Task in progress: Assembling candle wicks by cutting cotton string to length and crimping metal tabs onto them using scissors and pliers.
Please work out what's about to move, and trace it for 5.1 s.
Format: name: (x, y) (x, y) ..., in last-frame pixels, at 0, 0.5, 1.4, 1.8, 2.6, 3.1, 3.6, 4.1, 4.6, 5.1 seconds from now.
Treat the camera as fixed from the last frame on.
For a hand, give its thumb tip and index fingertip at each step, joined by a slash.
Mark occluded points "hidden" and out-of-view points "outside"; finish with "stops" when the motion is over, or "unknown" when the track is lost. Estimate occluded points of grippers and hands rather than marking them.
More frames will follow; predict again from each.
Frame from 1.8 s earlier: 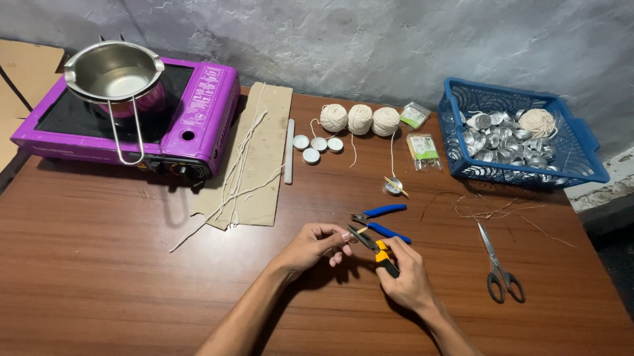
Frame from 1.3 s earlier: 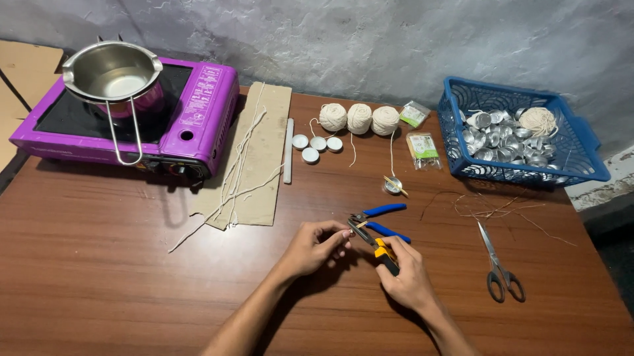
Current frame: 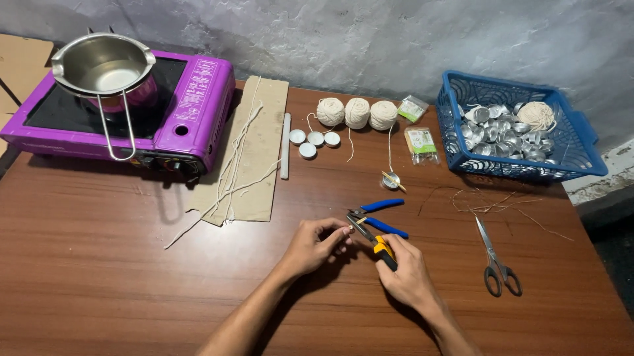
yellow and black long-nose pliers: (379, 245) (377, 243) (378, 242) (380, 239) (388, 233) (383, 254) stops
wooden stick holder with wick and metal tab: (359, 222) (357, 225) (355, 226) (354, 226) (343, 228) (333, 247) (339, 253) stops
left hand: (350, 230)/(356, 234) (350, 231)/(356, 236) (350, 231)/(357, 235) (349, 230)/(355, 235) (336, 232)/(336, 240) (317, 247)/(322, 255) (325, 251)/(327, 261) (326, 249)/(328, 260) (327, 250)/(328, 261) (330, 251)/(333, 263)
right hand: (384, 261)/(377, 248) (383, 259)/(370, 234) (383, 259)/(375, 221) (387, 255)/(378, 219) (395, 255)/(392, 253) (375, 270)/(387, 258) (372, 272)/(386, 263) (371, 273)/(385, 265) (375, 273)/(390, 252) (370, 273)/(387, 242)

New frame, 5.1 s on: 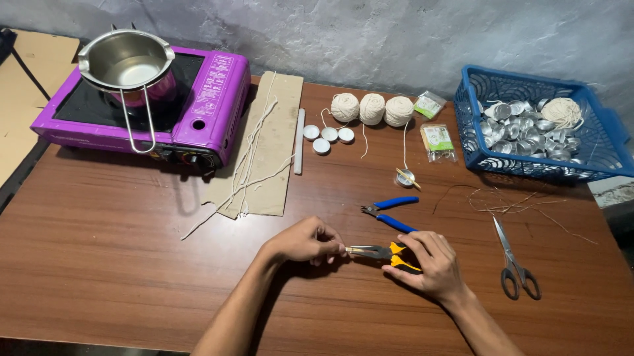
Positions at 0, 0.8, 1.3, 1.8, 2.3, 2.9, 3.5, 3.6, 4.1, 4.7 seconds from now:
right hand: (383, 270)/(401, 240) (385, 266)/(403, 240) (386, 268)/(408, 255) (387, 264)/(407, 259) stops

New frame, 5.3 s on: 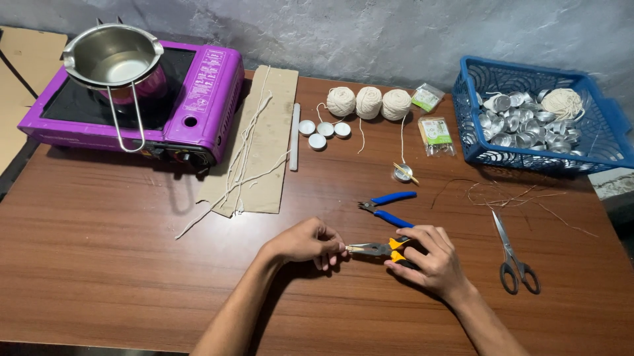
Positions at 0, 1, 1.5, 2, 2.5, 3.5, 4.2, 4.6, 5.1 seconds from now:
yellow and black long-nose pliers: (394, 250) (396, 250) (396, 250) (405, 236) (401, 228) (397, 232) (397, 232) (395, 238) (395, 240)
wooden stick holder with wick and metal tab: (354, 249) (355, 248) (355, 247) (350, 216) (360, 201) (368, 207) stops
left hand: (346, 245)/(347, 260) (346, 247)/(349, 257) (346, 246)/(350, 257) (340, 221)/(344, 229) (352, 211)/(359, 209) (359, 217)/(368, 214) (359, 217)/(368, 215) (359, 218)/(368, 213) (360, 218)/(368, 219)
right hand: (386, 264)/(404, 256) (386, 260)/(407, 255) (387, 260)/(406, 256) (397, 251)/(412, 247) (400, 238)/(403, 249) (398, 240)/(398, 253) (399, 239)/(400, 251) (388, 249)/(391, 231) (399, 254)/(392, 251)

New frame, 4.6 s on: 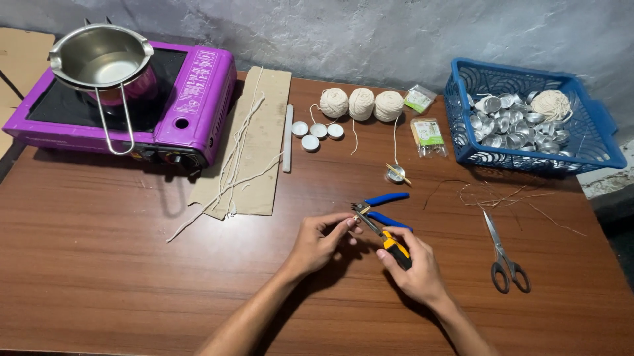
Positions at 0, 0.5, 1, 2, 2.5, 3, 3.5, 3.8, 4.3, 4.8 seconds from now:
yellow and black long-nose pliers: (388, 240) (388, 242) (388, 243) (388, 241) (387, 243) (389, 247) (391, 247) (390, 249) (388, 250) (441, 239)
left hand: (352, 221)/(361, 216) (353, 221)/(361, 222) (353, 222)/(362, 223) (354, 222)/(361, 221) (355, 225)/(363, 225) (357, 228)/(365, 230) (357, 229)/(367, 228) (357, 232)/(366, 236) (355, 227)/(363, 230) (347, 230)/(350, 235)
right hand: (382, 252)/(385, 234) (393, 256)/(385, 254) (395, 256)/(385, 251) (398, 260)/(389, 259) (390, 258)/(389, 228) (391, 261)/(382, 254) (377, 263)/(388, 272) (381, 264)/(389, 276) (385, 266)/(377, 271) (438, 252)/(436, 237)

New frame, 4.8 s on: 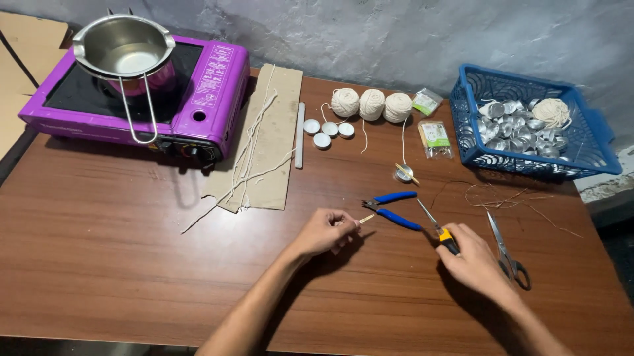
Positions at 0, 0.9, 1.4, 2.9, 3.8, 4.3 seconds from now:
yellow and black long-nose pliers: (445, 235) (458, 240) stops
wooden stick holder with wick and metal tab: (366, 219) (354, 212) stops
left hand: (357, 225)/(360, 230) (340, 219)/(345, 228) (344, 217)/(344, 226) stops
right hand: (442, 248)/(440, 234) (443, 254)/(465, 233) outside (466, 118)/(480, 150) (391, 180)/(387, 180) (384, 188)/(383, 183)

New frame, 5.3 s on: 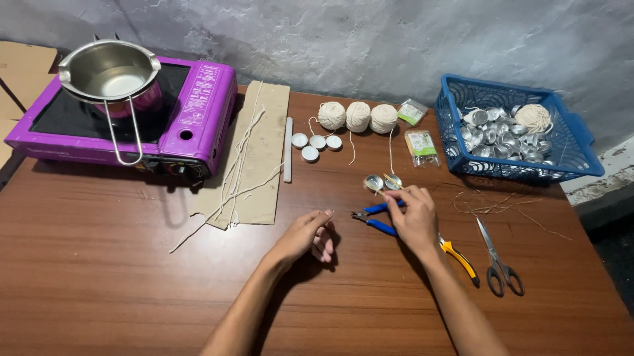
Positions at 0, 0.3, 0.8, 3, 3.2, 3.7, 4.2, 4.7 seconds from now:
yellow and black long-nose pliers: (448, 248) (448, 248) (448, 248) (448, 248) (448, 248) (448, 248) (474, 275) (491, 284)
wooden stick holder with wick and metal tab: (376, 190) (375, 176) (373, 179) stops
blue-handled flush cutters: (372, 216) (372, 216) (372, 216) (372, 216) (372, 216) (372, 217) (401, 223) (425, 223)

